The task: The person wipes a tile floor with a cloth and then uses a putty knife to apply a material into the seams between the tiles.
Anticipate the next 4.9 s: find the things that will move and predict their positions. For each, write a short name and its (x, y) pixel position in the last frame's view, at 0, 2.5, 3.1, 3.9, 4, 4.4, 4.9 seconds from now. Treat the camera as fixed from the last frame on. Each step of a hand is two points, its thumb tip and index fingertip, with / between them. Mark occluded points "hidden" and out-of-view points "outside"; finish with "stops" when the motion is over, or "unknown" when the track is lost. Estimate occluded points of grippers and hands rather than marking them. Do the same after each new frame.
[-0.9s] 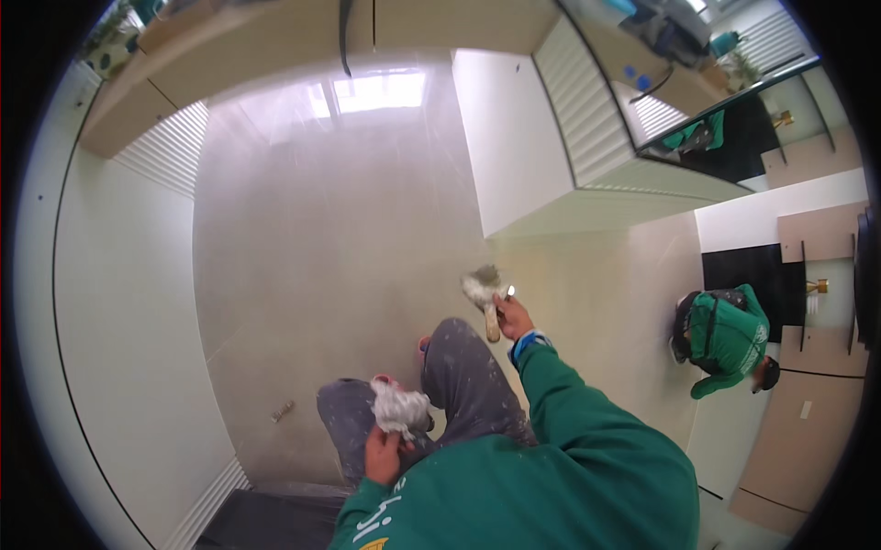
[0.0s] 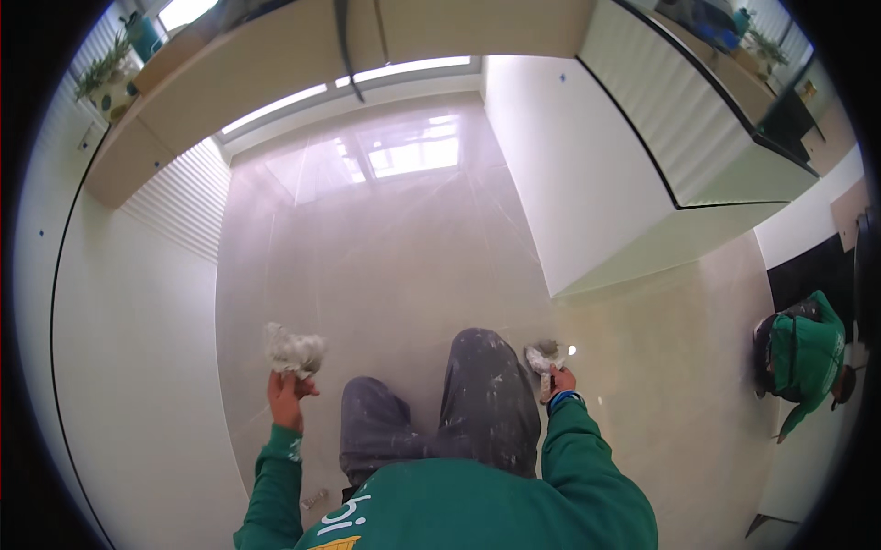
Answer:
crumpled white cloth: (295, 351) (515, 166) (465, 120) (484, 117) (469, 137) (459, 165) (379, 170)
wooden-handled putty knife: (544, 363) (579, 378) stops
left hand: (287, 367)/(294, 361) (356, 195)/(345, 184) (357, 198)/(343, 187) (368, 192)/(354, 183) (366, 194)/(351, 185) (365, 197)/(353, 186) (311, 207)/(298, 197)
right hand: (552, 363)/(551, 362) (512, 175)/(518, 163) (465, 119)/(462, 113) (473, 127)/(477, 117) (462, 143)/(465, 132) (450, 177)/(453, 162) (371, 182)/(368, 170)

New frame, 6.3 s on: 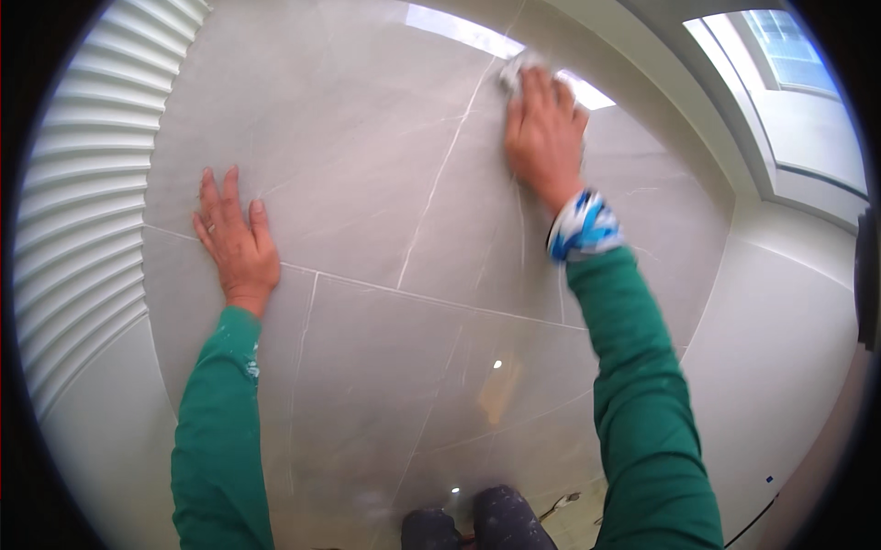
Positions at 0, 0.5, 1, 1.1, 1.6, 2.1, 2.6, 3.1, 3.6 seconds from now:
crumpled white cloth: (540, 85) (513, 277) (499, 183) (491, 251) (672, 330) (396, 223) (224, 224) (234, 207) (551, 333)
right hand: (522, 92)/(533, 62) (483, 289)/(497, 248) (471, 182)/(506, 144) (454, 268)/(481, 221) (657, 323)/(674, 322) (369, 247)/(360, 200) (192, 251)/(180, 213) (191, 241)/(180, 204) (528, 351)/(542, 317)

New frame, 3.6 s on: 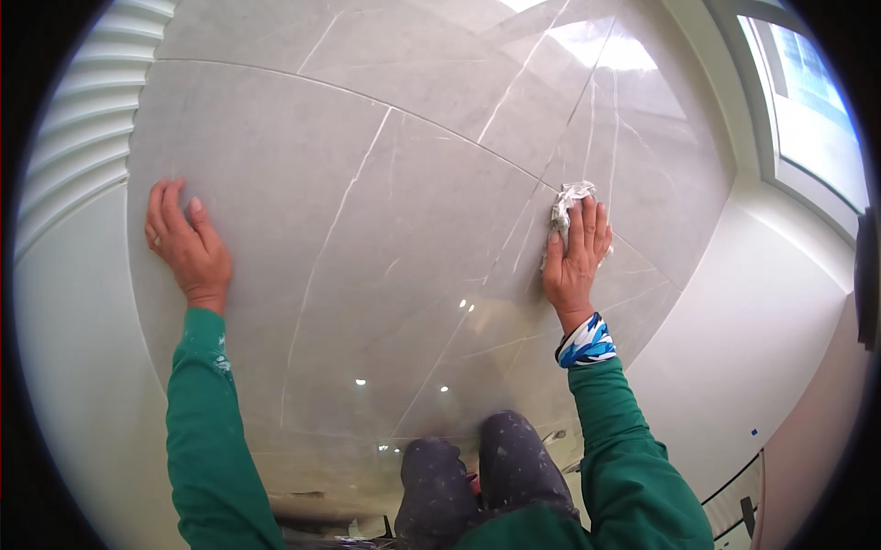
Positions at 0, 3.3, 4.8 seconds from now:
crumpled white cloth: (575, 214) (601, 365) (435, 379)
left hand: (194, 201)/(181, 178) (255, 325)/(236, 310) (251, 447)/(234, 450)
right hand: (549, 234)/(568, 196) (585, 368)/(608, 362) (422, 389)/(409, 371)

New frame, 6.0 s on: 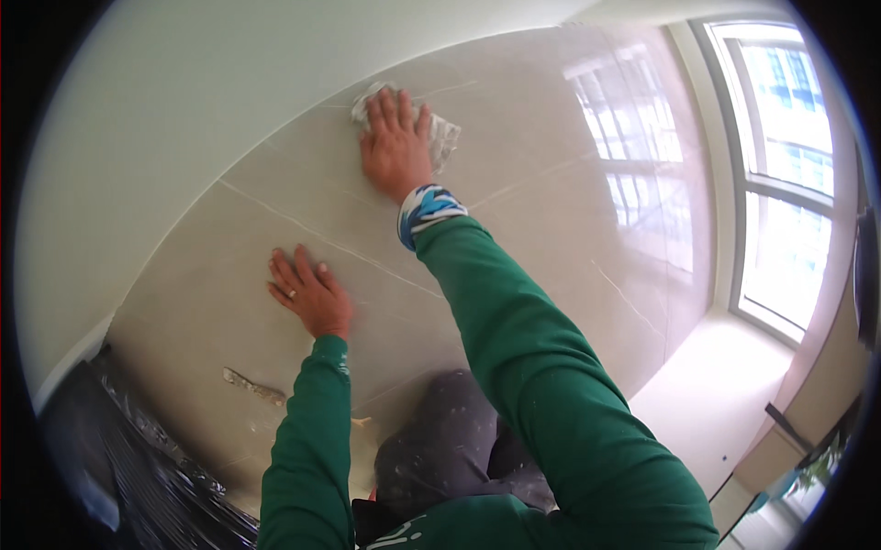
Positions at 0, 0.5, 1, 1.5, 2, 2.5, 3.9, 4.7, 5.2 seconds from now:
crumpled white cloth: (406, 124) (489, 291) (494, 321) (562, 462) (544, 481) (543, 407) (492, 306) (538, 377) (549, 434)
left hand: (322, 266)/(299, 246) (312, 261)/(290, 243) (312, 259)/(292, 240) (301, 237)/(279, 221) (441, 341)/(435, 311) (485, 393)/(487, 358) (481, 397)/(491, 370) (470, 387)/(475, 371) (470, 387)/(473, 373)
right hand: (367, 132)/(375, 98) (449, 306)/(452, 273) (471, 338)/(465, 312) (556, 478)/(568, 466) (552, 481)/(547, 479) (525, 401)/(540, 396) (471, 298)/(469, 290) (513, 377)/(525, 365) (547, 428)/(539, 435)

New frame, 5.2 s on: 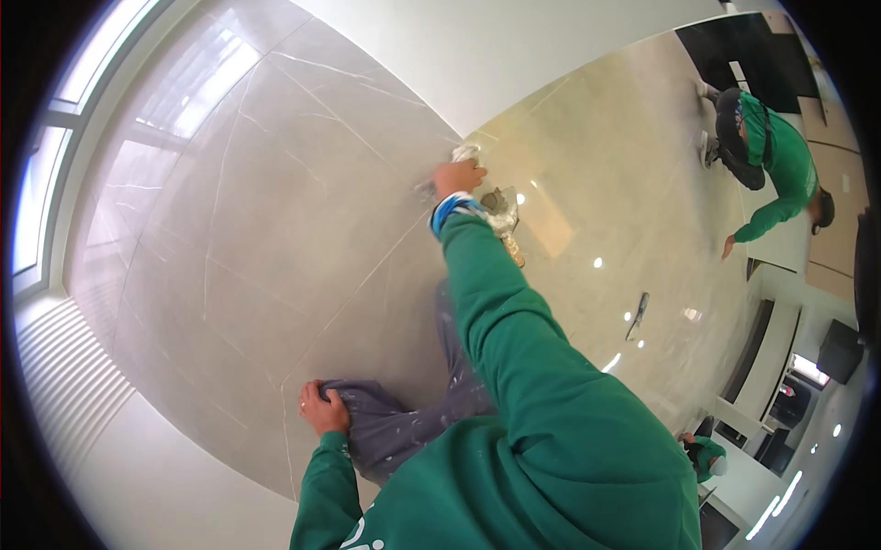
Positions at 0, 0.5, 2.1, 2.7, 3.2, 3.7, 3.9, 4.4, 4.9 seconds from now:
crumpled white cloth: (460, 162) (529, 166) (563, 242) stops
wooden-handled putty knife: (504, 221) (504, 221) (498, 218) (481, 214) (392, 259) (347, 346) (345, 363) (318, 395) (376, 484)
dark flat scraper blade: hidden hidden hidden (570, 262) (570, 262) (495, 225) (484, 230) (446, 489) outside
left hand: (330, 392)/(322, 384) (322, 393)/(313, 388) (369, 409)/(351, 399) (405, 336)/(395, 324) (414, 281)/(417, 273) (360, 369)/(362, 358) (358, 384)/(359, 371) (344, 427)/(330, 411) (370, 502)/(365, 510)
right hand: (448, 167)/(470, 166) (551, 162)/(550, 153) (508, 265)/(514, 250) (487, 250)/(496, 237) (455, 278)/(455, 256) (477, 232)/(503, 206) (477, 231)/(501, 205) (441, 332)/(414, 319) (434, 478)/(405, 481)

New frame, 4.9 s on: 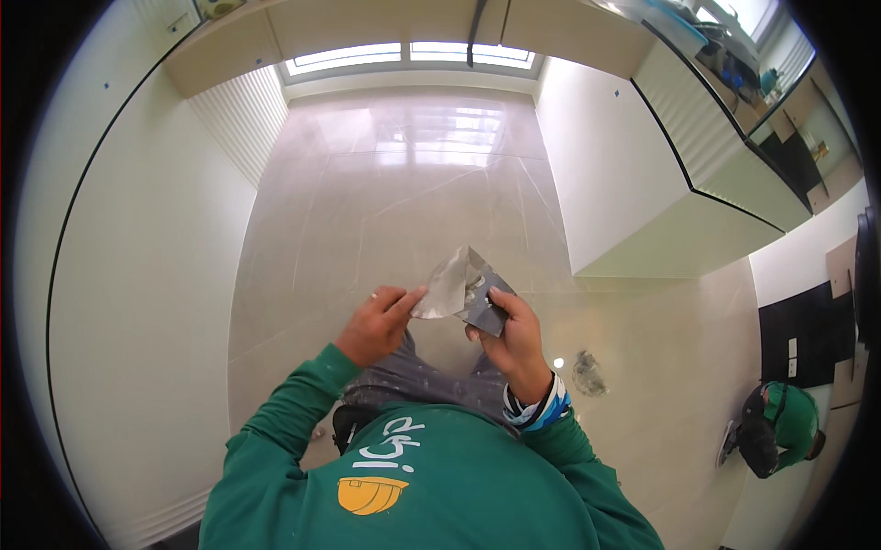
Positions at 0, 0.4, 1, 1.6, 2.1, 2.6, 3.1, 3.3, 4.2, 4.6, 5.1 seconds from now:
wooden-handled putty knife: (440, 293) (392, 323) (388, 347) (376, 324) (387, 330) (437, 274) (517, 249) (526, 241) (519, 232) stops
dark flat scraper blade: (483, 293) (474, 301) (454, 345) (424, 340) (402, 335) (534, 285) (547, 279) (544, 229) hidden hidden (523, 120)
left hand: (405, 313)/(424, 288) (371, 340)/(386, 342) (364, 365)/(388, 367) (368, 344)/(376, 352) (380, 353)/(385, 362) (428, 306)/(428, 299) (501, 270)/(500, 265) (507, 253)/(505, 245) (440, 170)/(434, 158) (443, 171)/(437, 159) (440, 179)/(436, 164)
right hand: (497, 289)/(479, 283) (502, 306)/(491, 283) (501, 349)/(473, 321) (494, 351)/(456, 325) (470, 344)/(441, 328) (542, 328)/(532, 325) (556, 319)/(549, 314) (552, 271)/(545, 267) (517, 131)/(516, 138) (525, 125)/(524, 129) (524, 132)/(527, 130)

